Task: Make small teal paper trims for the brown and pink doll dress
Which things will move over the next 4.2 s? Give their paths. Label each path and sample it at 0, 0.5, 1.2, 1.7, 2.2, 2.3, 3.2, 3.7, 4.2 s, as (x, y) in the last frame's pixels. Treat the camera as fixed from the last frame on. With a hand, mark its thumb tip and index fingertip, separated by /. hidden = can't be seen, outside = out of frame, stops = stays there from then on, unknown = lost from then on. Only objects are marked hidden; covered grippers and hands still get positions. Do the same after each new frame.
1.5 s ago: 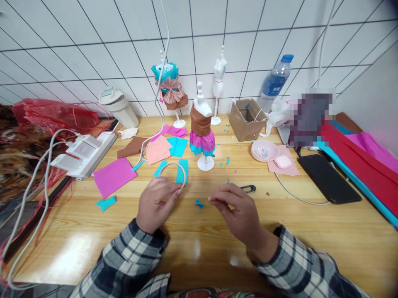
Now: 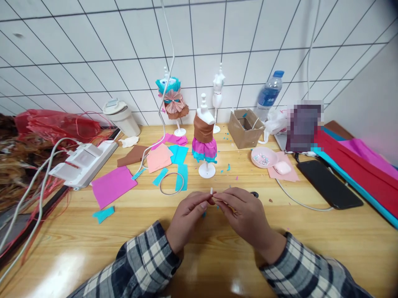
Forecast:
left hand: (207, 203)/(215, 195) (212, 210)/(219, 208) (212, 212)/(214, 213) (208, 211)/(211, 215) (209, 211)/(210, 218) (209, 211)/(211, 218) (214, 213)/(220, 211) (215, 216)/(220, 208) (215, 210)/(217, 206)
right hand: (221, 203)/(214, 197) (220, 205)/(214, 202) (217, 209)/(215, 212) (214, 211)/(211, 212) (216, 210)/(213, 211) (217, 210)/(214, 211) (225, 195)/(227, 197) (232, 188)/(225, 183) unknown

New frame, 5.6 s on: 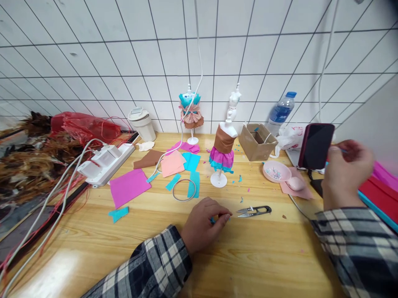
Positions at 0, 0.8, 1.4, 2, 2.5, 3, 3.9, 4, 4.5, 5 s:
left hand: (228, 216)/(231, 218) (226, 215)/(232, 215) (225, 213)/(228, 212) (223, 215)/(230, 214) (213, 214)/(211, 213) (213, 214)/(212, 213) (208, 205)/(207, 208) (208, 204)/(207, 207) (204, 197)/(204, 200) (206, 199)/(206, 201)
right hand: (328, 148)/(347, 144) (231, 211)/(231, 211) (231, 213)/(227, 211) (232, 210)/(232, 214) (241, 198)/(231, 195) (251, 187)/(239, 195) (239, 190)/(233, 197) (239, 191)/(232, 198) (232, 217)/(227, 207) (236, 215)/(229, 208)

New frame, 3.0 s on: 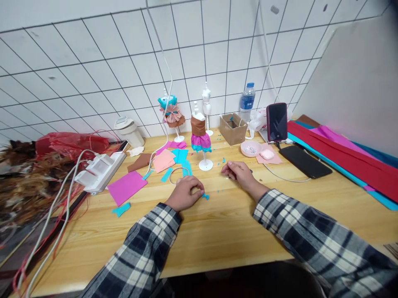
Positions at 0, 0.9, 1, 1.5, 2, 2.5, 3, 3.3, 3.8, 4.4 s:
small teal paper bow: (205, 196) (205, 196) (205, 196) (205, 196) (205, 196) (205, 196) (205, 196) (205, 196) (206, 175) (206, 177)
left hand: (203, 191)/(203, 191) (197, 184)/(197, 187) (197, 184)/(197, 186) (193, 180)/(194, 182) (195, 181)/(196, 182) (199, 176)/(197, 173) (204, 178)/(203, 176) (205, 177)/(205, 172) (205, 176)/(205, 179) (207, 180)/(207, 184)
right hand: (227, 161)/(221, 172) (220, 166)/(217, 175) (220, 167)/(216, 175) (216, 186)/(211, 180) (219, 185)/(214, 182) (222, 184)/(216, 174) (214, 181)/(213, 172) (218, 179)/(215, 169) (212, 179)/(213, 157) (210, 178)/(214, 163)

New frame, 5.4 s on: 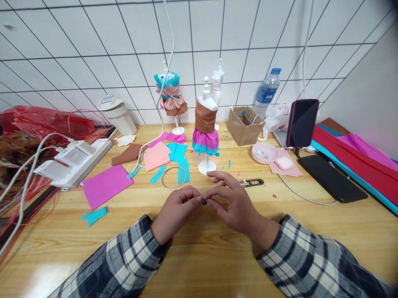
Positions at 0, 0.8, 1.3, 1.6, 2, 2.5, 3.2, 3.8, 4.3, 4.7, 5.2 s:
small teal paper bow: (204, 201) (203, 199) (203, 197) (204, 197) (213, 189) (211, 186) (211, 195) (214, 198) (211, 186) (227, 170) (229, 170)
mannequin in brown and pink dress: (205, 131) (205, 131) (205, 131) (205, 131) (205, 131) (205, 131) (205, 131) (205, 131) (205, 131) (201, 131) (197, 133)
left hand: (205, 198)/(204, 207) (204, 198)/(202, 207) (203, 197)/(202, 205) (202, 197)/(203, 204) (199, 194)/(207, 193) (220, 190)/(216, 197) (216, 199)/(210, 204) (212, 196)/(208, 200) (210, 190)/(207, 191) (215, 156)/(202, 152) (213, 162)/(213, 163)
right hand: (212, 201)/(206, 200) (213, 200)/(205, 199) (215, 201)/(207, 201) (215, 199)/(210, 190) (217, 189)/(216, 190) (218, 188)/(216, 189) (218, 194)/(216, 194) (216, 194)/(216, 197) (217, 189)/(215, 191) (231, 171)/(232, 172) (235, 169)/(233, 171)

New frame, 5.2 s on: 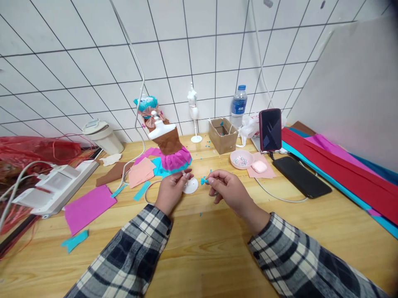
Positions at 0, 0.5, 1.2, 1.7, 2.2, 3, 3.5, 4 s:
small teal paper bow: (204, 181) (197, 190) (184, 177) (179, 180) (176, 180) (177, 180) hidden hidden
mannequin in brown and pink dress: (171, 151) (175, 154) (175, 157) (172, 156) (173, 157) (174, 158) (171, 157) (184, 146)
left hand: (191, 175)/(193, 175) (184, 185)/(182, 178) (183, 181)/(182, 183) (171, 180)/(174, 181) (172, 179)/(179, 183) (180, 180)/(183, 187) (176, 181)/(177, 187) (147, 194)/(146, 191)
right hand: (207, 180)/(208, 181) (202, 186)/(202, 187) (188, 175)/(188, 176) (184, 178)/(183, 179) (182, 178)/(182, 179) (183, 179)/(187, 182) (191, 190)/(192, 193) (190, 192)/(189, 183)

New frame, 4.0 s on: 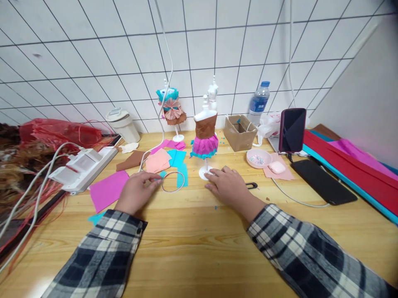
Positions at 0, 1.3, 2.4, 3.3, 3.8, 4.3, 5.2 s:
teal paper strip: (182, 175) (182, 175) (182, 175) (182, 175) (193, 186) (187, 197) hidden
folded teal paper sheet: (177, 157) (177, 154) (194, 211) (177, 231) (166, 235) (170, 240) (179, 231)
left hand: (164, 181)/(163, 179) (180, 164)/(179, 156) unknown
right hand: (206, 185)/(205, 176) (213, 206)/(204, 203) (205, 206)/(202, 188) (196, 192)/(194, 190) (200, 206)/(200, 201) (199, 221)/(193, 220) (197, 230)/(197, 222)

